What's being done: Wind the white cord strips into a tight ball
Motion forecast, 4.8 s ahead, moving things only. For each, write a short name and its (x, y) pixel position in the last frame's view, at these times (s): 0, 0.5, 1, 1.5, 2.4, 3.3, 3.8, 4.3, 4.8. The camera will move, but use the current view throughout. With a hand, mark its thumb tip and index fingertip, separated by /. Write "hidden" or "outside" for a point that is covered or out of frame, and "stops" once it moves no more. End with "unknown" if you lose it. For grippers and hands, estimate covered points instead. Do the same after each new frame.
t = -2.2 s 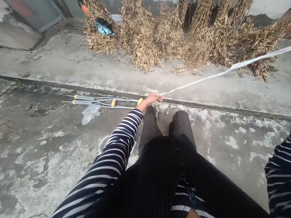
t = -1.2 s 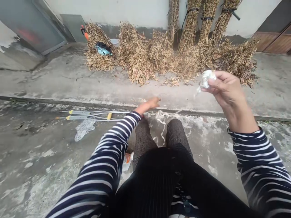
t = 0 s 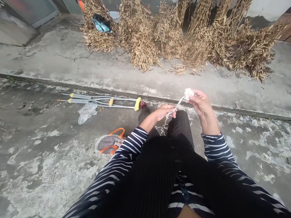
white cord ball with trailing strip: (188, 94) (183, 97) (182, 95) (173, 107) (180, 99) (183, 91) (185, 88) (182, 91) (177, 105)
left hand: (177, 110)/(176, 111) (180, 105)/(180, 102) (176, 112)/(176, 114) (167, 89)/(171, 90) (179, 106)/(178, 108) (182, 97)/(182, 91) (181, 98)/(181, 98) (182, 105)/(181, 107) (178, 91)/(178, 94)
right hand: (187, 96)/(189, 92) (182, 102)/(185, 95) (183, 96)/(183, 95) (175, 108)/(174, 105) (180, 102)/(181, 96) (183, 94)/(185, 89) (184, 91)/(186, 87) (183, 93)/(183, 91) (179, 106)/(178, 97)

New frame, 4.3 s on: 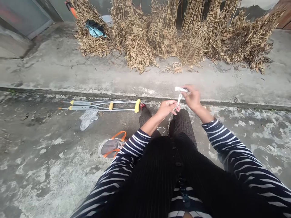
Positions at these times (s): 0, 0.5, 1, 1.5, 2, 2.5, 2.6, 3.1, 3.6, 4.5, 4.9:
white cord ball with trailing strip: (180, 90) (176, 103) (173, 106) (173, 107) (174, 113) (174, 110) (171, 113) (173, 109) (183, 98) (183, 93) (183, 93)
left hand: (180, 104)/(180, 105) (175, 90)/(176, 93) (172, 94)/(169, 96) (173, 105)/(176, 102) (171, 99)/(167, 105) (169, 109)/(167, 111) (168, 107)/(169, 110) (174, 113)/(174, 105) (171, 110)/(172, 112) (178, 96)/(179, 99) (173, 95)/(176, 96)
right hand: (180, 91)/(181, 89) (177, 105)/(177, 96) (176, 108)/(171, 104) (175, 110)/(174, 101) (176, 115)/(175, 110) (172, 114)/(170, 105) (171, 118)/(169, 109) (171, 115)/(171, 107) (181, 103)/(181, 97) (182, 98)/(183, 92) (177, 101)/(181, 94)

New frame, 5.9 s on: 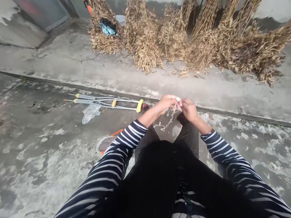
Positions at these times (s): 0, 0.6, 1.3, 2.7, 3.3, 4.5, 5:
white cord ball with trailing strip: (178, 101) (176, 113) (179, 109) (177, 106) (176, 112) (236, 76) (254, 68)
left hand: (178, 103)/(181, 104) (169, 100)/(170, 101) (172, 114)/(175, 116) (176, 107)/(178, 109) (174, 103)/(172, 105) (168, 116)/(166, 119) (197, 31)/(197, 44)
right hand: (181, 105)/(178, 105) (176, 115)/(175, 111) (177, 113)/(180, 106) (182, 107)/(177, 104) (176, 114)/(174, 109) (230, 82)/(237, 74) (246, 78)/(250, 62)

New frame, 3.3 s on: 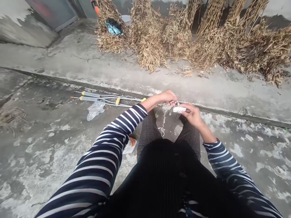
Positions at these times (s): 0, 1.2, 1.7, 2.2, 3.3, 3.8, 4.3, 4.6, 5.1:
white cord ball with trailing strip: (179, 110) (243, 72) (264, 63) (212, 92) (186, 106) (203, 96) (200, 99) (198, 99) (199, 91)
left hand: (177, 101)/(176, 103) (171, 114)/(169, 117) (204, 26)/(203, 40) unknown
right hand: (179, 112)/(178, 107) (237, 79)/(245, 70) (256, 73)/(260, 57) (209, 97)/(210, 92) (185, 110)/(189, 103) (200, 99)/(204, 93) (197, 100)/(200, 95) (196, 100)/(199, 95) (196, 92)/(199, 89)

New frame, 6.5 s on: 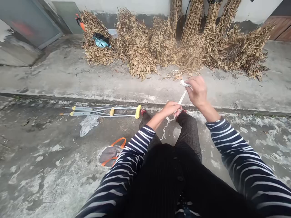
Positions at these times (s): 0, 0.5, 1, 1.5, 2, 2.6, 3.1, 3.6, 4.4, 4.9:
white cord ball with trailing strip: (185, 84) (175, 105) (176, 117) (178, 113) (182, 111) (189, 107) (244, 66) (254, 59) (187, 95) (189, 95)
left hand: (179, 107)/(180, 111) (177, 98)/(178, 102) (171, 82)/(173, 85) (178, 108)/(181, 105) (168, 119)/(169, 122) (163, 114)/(164, 115) (166, 106)/(168, 107) (165, 111)/(165, 107) (182, 98)/(185, 103) (188, 96)/(188, 95)
right hand: (184, 85)/(183, 84) (178, 108)/(176, 107) (178, 119)/(175, 115) (180, 116)/(179, 108) (182, 115)/(182, 107) (189, 107)/(190, 102) (237, 75)/(244, 53) (234, 70)/(242, 52) (188, 96)/(187, 90) (190, 98)/(189, 91)

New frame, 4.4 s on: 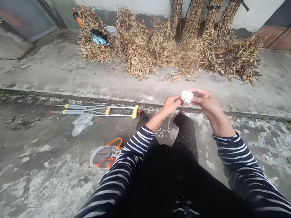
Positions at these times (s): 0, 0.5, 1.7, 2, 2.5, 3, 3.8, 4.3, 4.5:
white cord ball with trailing strip: (187, 97) (190, 97) (175, 114) (178, 109) (185, 104) (175, 115) (181, 115) (181, 111) (183, 108)
left hand: (182, 100)/(184, 104) (188, 98)/(188, 97) (171, 98)/(169, 102) (171, 110)/(173, 108) (178, 116)/(177, 120) (173, 115)/(172, 119) (173, 109)/(172, 108) (178, 114)/(180, 113) (177, 115)/(178, 116)
right hand: (188, 98)/(188, 92) (190, 100)/(190, 92) (176, 117)/(177, 107) (179, 113)/(179, 106) (183, 107)/(184, 102) (179, 114)/(174, 113) (182, 118)/(182, 111) (182, 114)/(182, 108) (183, 110)/(183, 105)

